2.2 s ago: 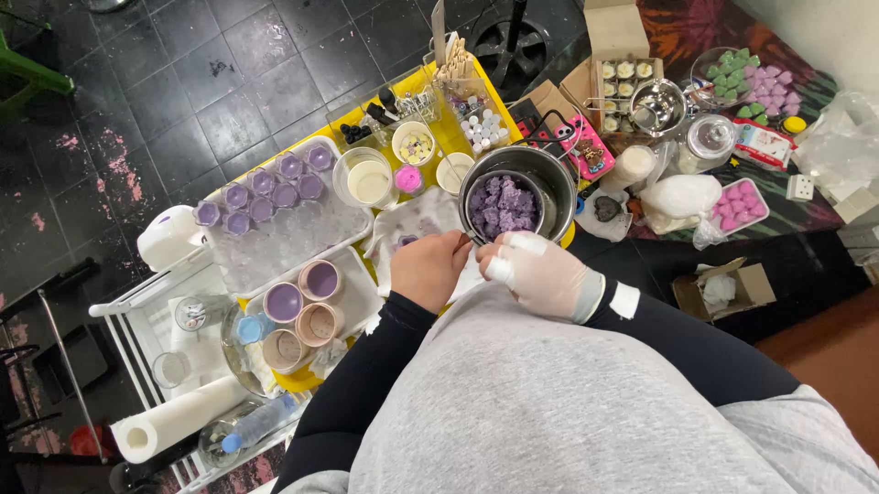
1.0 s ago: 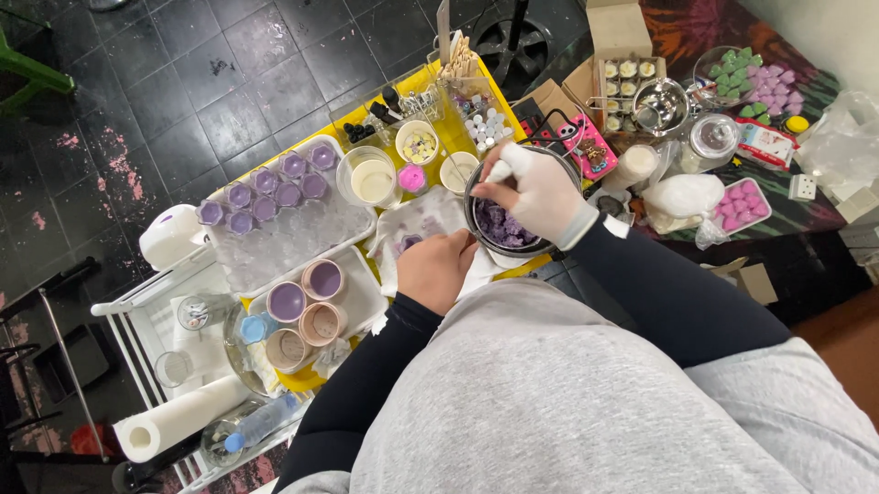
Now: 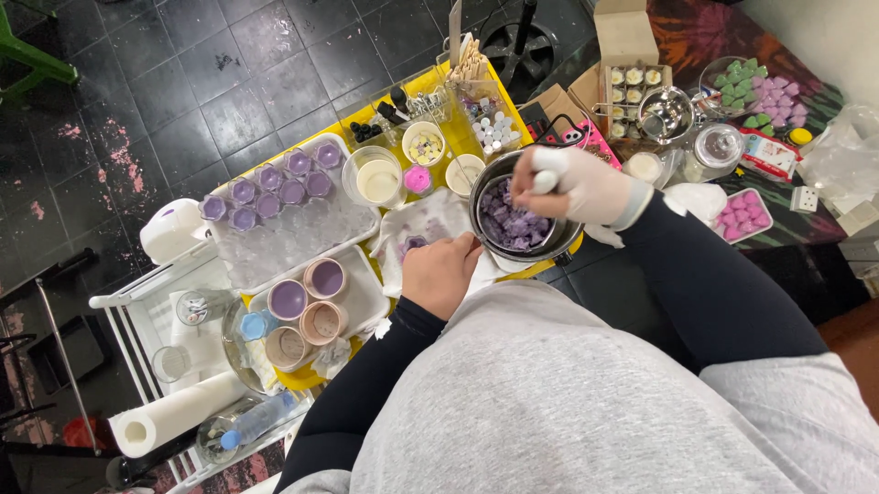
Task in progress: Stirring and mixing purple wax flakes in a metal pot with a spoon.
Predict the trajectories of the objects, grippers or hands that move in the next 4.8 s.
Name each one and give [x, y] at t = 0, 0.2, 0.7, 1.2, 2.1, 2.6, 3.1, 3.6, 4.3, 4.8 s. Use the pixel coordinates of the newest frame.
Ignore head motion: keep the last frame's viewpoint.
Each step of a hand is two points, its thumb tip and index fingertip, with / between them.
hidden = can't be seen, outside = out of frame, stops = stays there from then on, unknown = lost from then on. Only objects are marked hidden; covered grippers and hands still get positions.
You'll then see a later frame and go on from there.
white-handled metal spoon: [537, 189] [558, 178] [547, 234] [539, 223] [543, 229] [525, 223] [550, 228] stops
right hand: [524, 209]/[521, 193] [547, 180]/[559, 163] [557, 245]/[538, 234] [533, 238]/[529, 227] [534, 236]/[541, 218] [508, 236]/[521, 222] [534, 217]/[549, 222] [545, 232]/[566, 224] [540, 225]/[548, 215] [542, 228]/[550, 220]

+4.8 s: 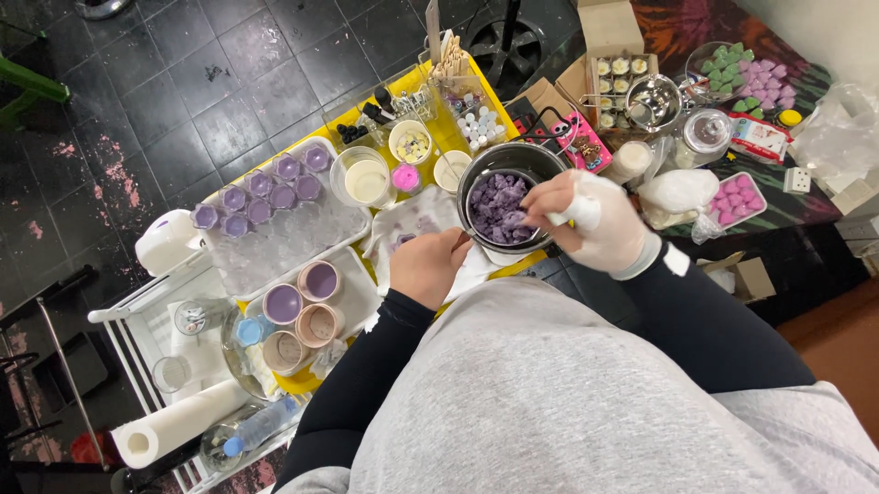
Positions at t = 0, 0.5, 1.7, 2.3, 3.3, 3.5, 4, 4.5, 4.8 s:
white-handled metal spoon: [541, 217] [557, 213] [558, 204] [555, 197] [539, 223] [557, 208] [547, 204] [531, 204] [523, 206]
right hand: [530, 221]/[537, 213] [578, 230]/[581, 233] [566, 213]/[578, 208] [570, 205]/[573, 202] [530, 233]/[538, 226] [556, 213]/[567, 209] [534, 203]/[547, 200] [517, 200]/[529, 198] [507, 208]/[519, 204]

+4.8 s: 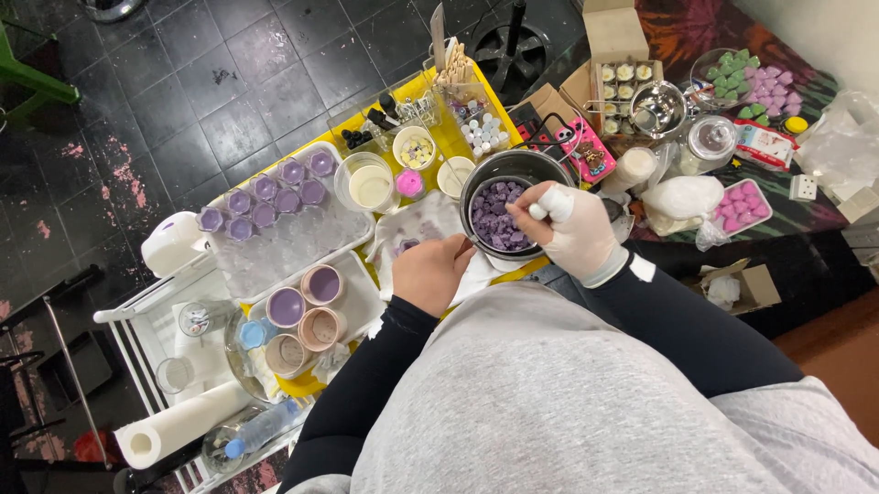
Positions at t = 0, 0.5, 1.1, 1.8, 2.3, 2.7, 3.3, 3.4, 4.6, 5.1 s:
white-handled metal spoon: [527, 211] [542, 212] [547, 200] [534, 214] [552, 208] [547, 209] [530, 216] [530, 220] [549, 218] [535, 222]
right hand: [512, 213]/[523, 209] [535, 222]/[540, 207] [539, 201]/[546, 195] [532, 215]/[535, 210] [544, 206]/[557, 201] [538, 206]/[549, 201] [526, 217]/[527, 213] [530, 221]/[529, 220] [553, 219]/[547, 207] [532, 220]/[527, 212]

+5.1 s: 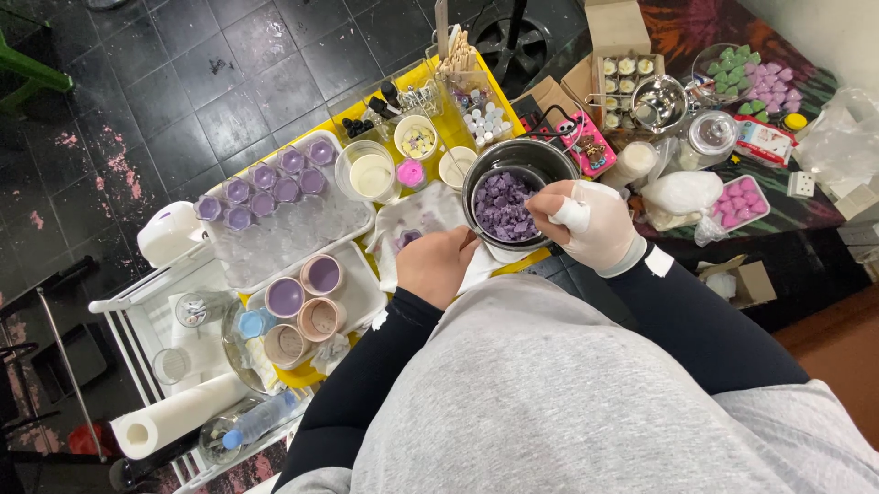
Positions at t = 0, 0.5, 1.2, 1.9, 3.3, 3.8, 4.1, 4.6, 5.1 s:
white-handled metal spoon: [538, 215] [547, 215] [552, 203] [551, 220] [565, 209] [544, 223] [533, 218] [558, 210] [535, 220]
right hand: [535, 214]/[531, 205] [541, 215]/[538, 204] [548, 201]/[548, 192] [541, 217]/[542, 207] [569, 225]/[578, 220] [552, 231]/[552, 234] [534, 222]/[535, 220] [561, 226]/[568, 226] [543, 236]/[540, 236]

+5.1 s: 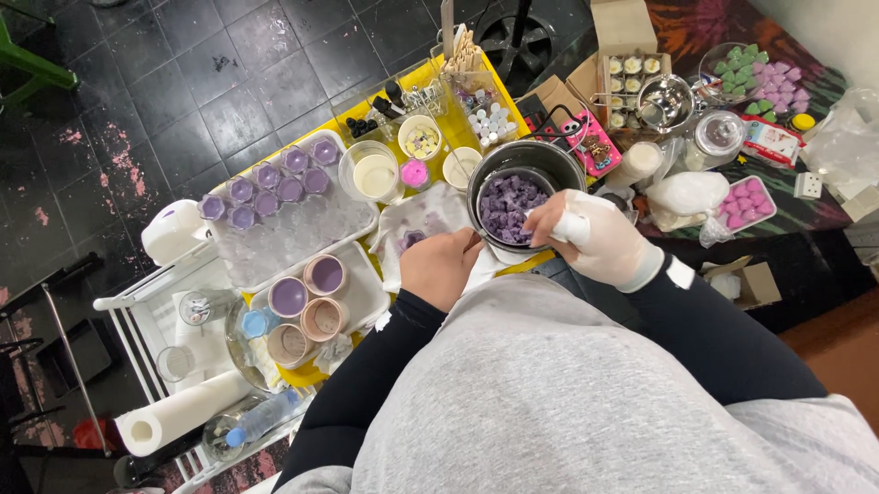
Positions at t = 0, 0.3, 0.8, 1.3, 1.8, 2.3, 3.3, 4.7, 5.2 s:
white-handled metal spoon: [538, 221] [562, 214] [540, 222] [544, 227] [564, 204] [549, 212] [562, 177] [564, 182] [556, 190]
right hand: [546, 237]/[543, 237] [572, 236]/[573, 240] [552, 240]/[548, 244] [562, 253]/[556, 252] [572, 221]/[581, 217] [555, 235]/[546, 228] [560, 146]/[566, 144] [555, 152]/[567, 150] [543, 187]/[557, 177]

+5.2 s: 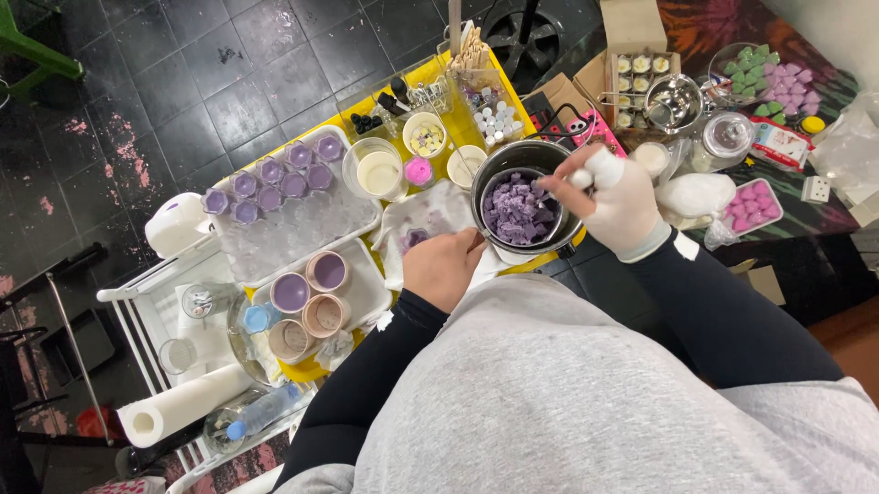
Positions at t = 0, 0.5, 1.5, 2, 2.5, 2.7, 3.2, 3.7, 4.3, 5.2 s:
white-handled metal spoon: [562, 188] [568, 198] [572, 192] [567, 205] [571, 180] [570, 176] [568, 197] [571, 186] [561, 212] [555, 200]
right hand: [549, 185]/[562, 175] [568, 210]/[582, 208] [585, 172]/[597, 173] [567, 216]/[577, 210] [573, 160]/[587, 159] [575, 154]/[582, 153] [568, 208]/[576, 205] [571, 167]/[583, 168] [573, 232]/[576, 225] [564, 206]/[585, 188]

